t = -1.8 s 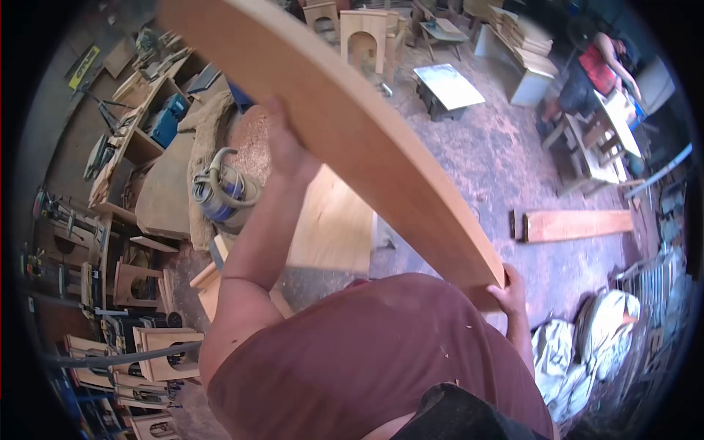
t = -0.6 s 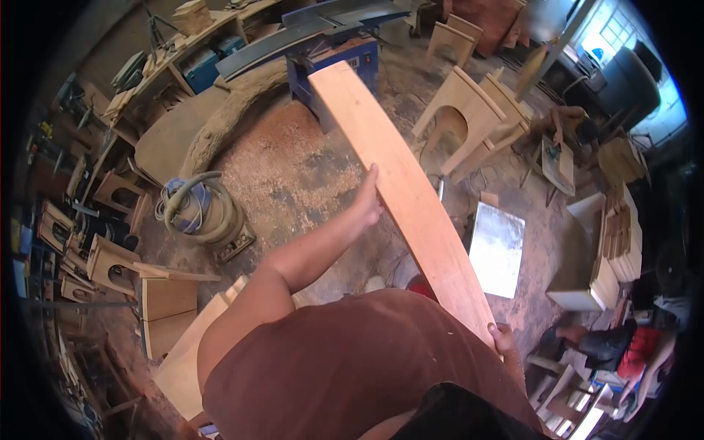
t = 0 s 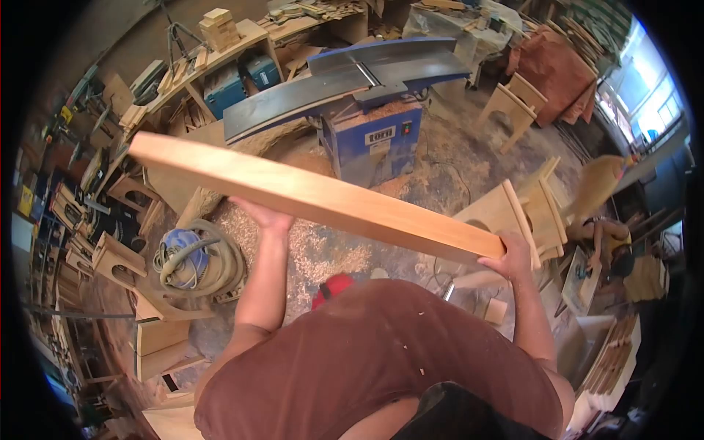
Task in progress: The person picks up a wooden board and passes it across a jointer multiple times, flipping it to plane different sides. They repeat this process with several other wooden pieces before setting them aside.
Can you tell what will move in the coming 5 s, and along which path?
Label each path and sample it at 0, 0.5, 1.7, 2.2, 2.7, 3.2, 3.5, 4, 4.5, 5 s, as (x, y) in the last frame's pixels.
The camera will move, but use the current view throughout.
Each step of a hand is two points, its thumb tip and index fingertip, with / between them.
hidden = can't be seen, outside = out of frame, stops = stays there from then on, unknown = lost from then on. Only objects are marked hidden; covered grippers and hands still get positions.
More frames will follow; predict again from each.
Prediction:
long wooden board: (319, 200) (328, 102) (456, 68) (460, 56) (453, 55) (451, 49) (439, 52) (425, 52) stops
left hand: (224, 196)/(256, 164) (274, 80)/(278, 75) (446, 59)/(450, 57) (454, 50)/(446, 59) (433, 52)/(426, 55) (436, 53)/(424, 54) (433, 57)/(421, 55) (410, 49)/(397, 48) stops
right hand: (481, 258)/(496, 234) (482, 117)/(474, 126) (538, 57)/(534, 66) (508, 48)/(505, 55) (499, 47)/(497, 57) (472, 53)/(466, 49) (441, 57)/(431, 52) stops

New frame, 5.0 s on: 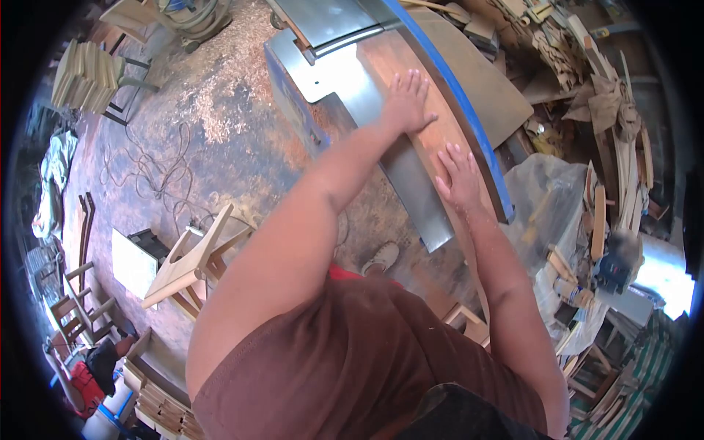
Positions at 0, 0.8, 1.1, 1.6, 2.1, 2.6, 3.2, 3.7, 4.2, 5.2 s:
long wooden board: (444, 143) (465, 216) (449, 248) (423, 240) (430, 246) (472, 250) (474, 217) (464, 188) (447, 160) (446, 154)
left hand: (436, 109)/(425, 74) (442, 255)/(443, 249) (432, 249)/(455, 246) (432, 249)/(447, 253) (423, 263)/(439, 250) (469, 264)/(467, 255) (467, 185)/(458, 148) (452, 175)/(453, 145) (329, 152)/(316, 153) (384, 165)/(379, 156)
right hand: (440, 176)/(442, 150) (486, 283)/(490, 270) (465, 329)/(485, 318) (457, 328)/(477, 314) (473, 324)/(487, 309) (499, 306)/(493, 306) (505, 271)/(501, 269) (453, 210)/(463, 184) (460, 201)/(460, 180) (467, 200)/(463, 181)

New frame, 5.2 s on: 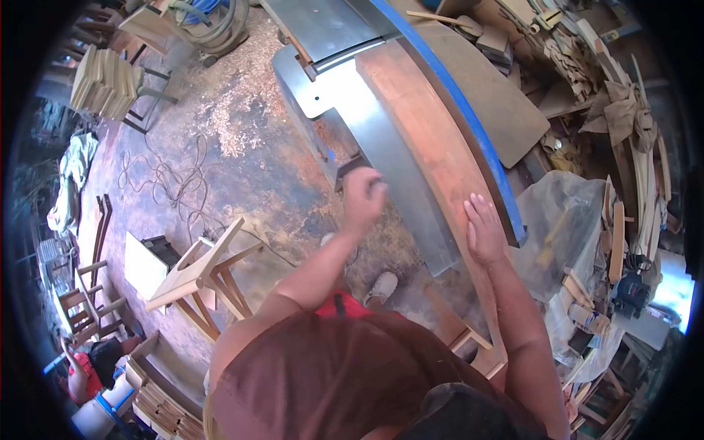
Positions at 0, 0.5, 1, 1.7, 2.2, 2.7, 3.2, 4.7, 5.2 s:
long wooden board: (451, 170) (469, 198) (456, 179) (439, 139) (422, 117) (429, 119) (442, 132) (438, 146) (426, 115)
left hand: (382, 183)/(377, 173) (479, 177)/(462, 141) (468, 154)/(448, 118) (442, 108)/(421, 74) (432, 85)/(408, 53) (455, 143)/(446, 121) (462, 124)/(447, 97) unknown
right hand: (473, 220)/(468, 200) (480, 235)/(480, 215) unknown

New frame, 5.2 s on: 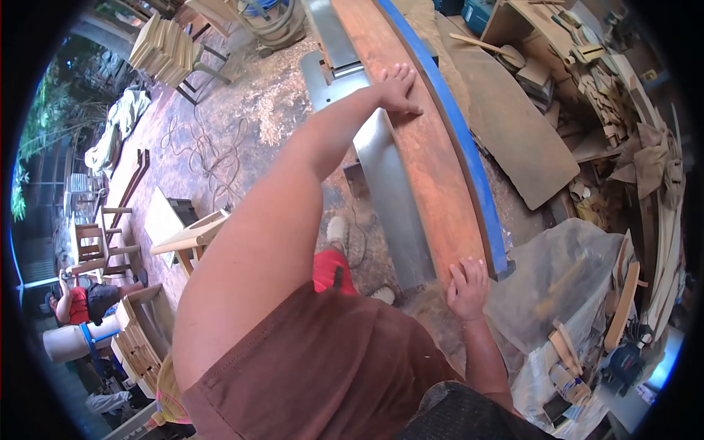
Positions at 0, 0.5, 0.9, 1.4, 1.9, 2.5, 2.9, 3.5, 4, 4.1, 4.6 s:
long wooden board: (418, 126) (403, 108) (400, 92) (383, 56) (372, 40) (355, 18) (345, 9) (339, 6) outside outside outside
left hand: (419, 104)/(407, 64) (410, 101)/(402, 53) (399, 84)/(392, 39) unknown
right hand: (453, 278)/(453, 263) (452, 262)/(452, 247) (447, 237)/(446, 221) (429, 181)/(427, 162) (411, 128)/(408, 112) (388, 77)/(385, 66) (372, 52)/(370, 43) (361, 34)/(360, 27) (353, 22)/(354, 17) (350, 17)/(352, 13) (283, 23)/(295, 7)

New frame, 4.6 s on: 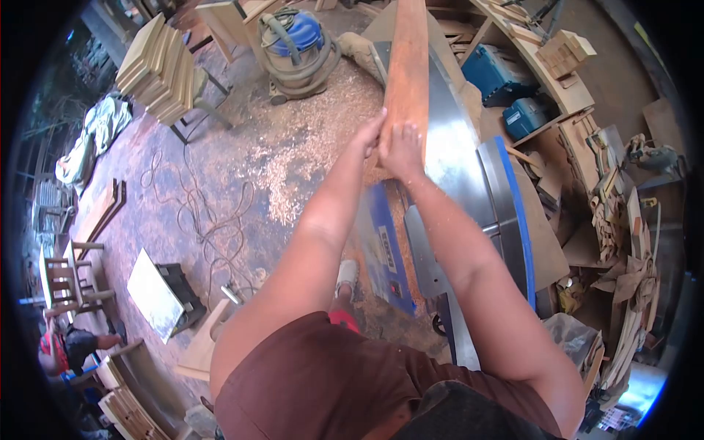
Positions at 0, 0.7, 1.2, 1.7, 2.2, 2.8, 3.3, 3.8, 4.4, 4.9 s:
long wooden board: (407, 77) (393, 150) (447, 286) (442, 253) (444, 240) (475, 321) (495, 381) outside hidden outside
left hand: (386, 108)/(393, 118) (376, 251)/(357, 227) (436, 361)/(444, 318) (391, 138)/(385, 130) (430, 128)/(437, 142) (456, 322)/(493, 288) outside/(495, 419) outside unknown
right hand: (383, 139)/(402, 117) (350, 292)/(391, 256) (424, 387)/(455, 351) (430, 395)/(452, 356) (435, 400)/(457, 378) (471, 434)/(466, 409) outside outside unknown

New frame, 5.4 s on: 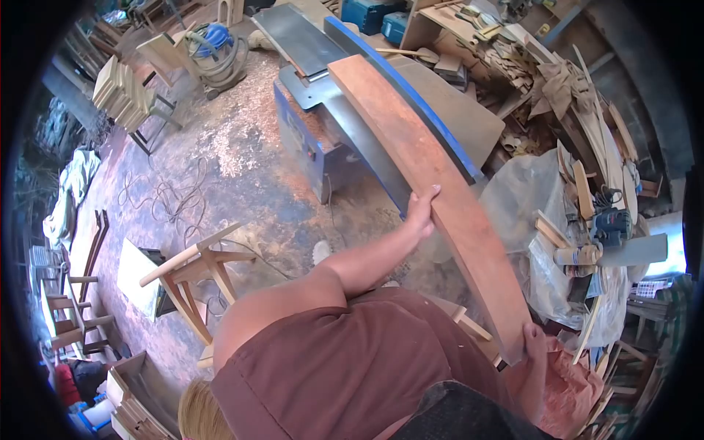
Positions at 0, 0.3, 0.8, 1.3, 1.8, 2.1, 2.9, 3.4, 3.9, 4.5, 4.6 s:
long wooden board: (445, 192) (461, 209) (455, 203) (449, 197) (425, 190) (436, 170) (409, 157) (397, 143) (404, 125) (393, 117) (392, 114)
left hand: (437, 183)/(433, 180) (450, 191)/(447, 189) (430, 152)/(407, 131) (429, 146)/(408, 120) unknown
right hand: (526, 322)/(537, 314) (541, 324)/(531, 317) (526, 310)/(516, 303) (521, 305)/(509, 302) (515, 293)/(510, 293) (513, 280)/(518, 280) (503, 260)/(513, 259) (492, 243)/(503, 244) (463, 234)/(466, 222) (449, 220)/(451, 207) (445, 213)/(448, 202)

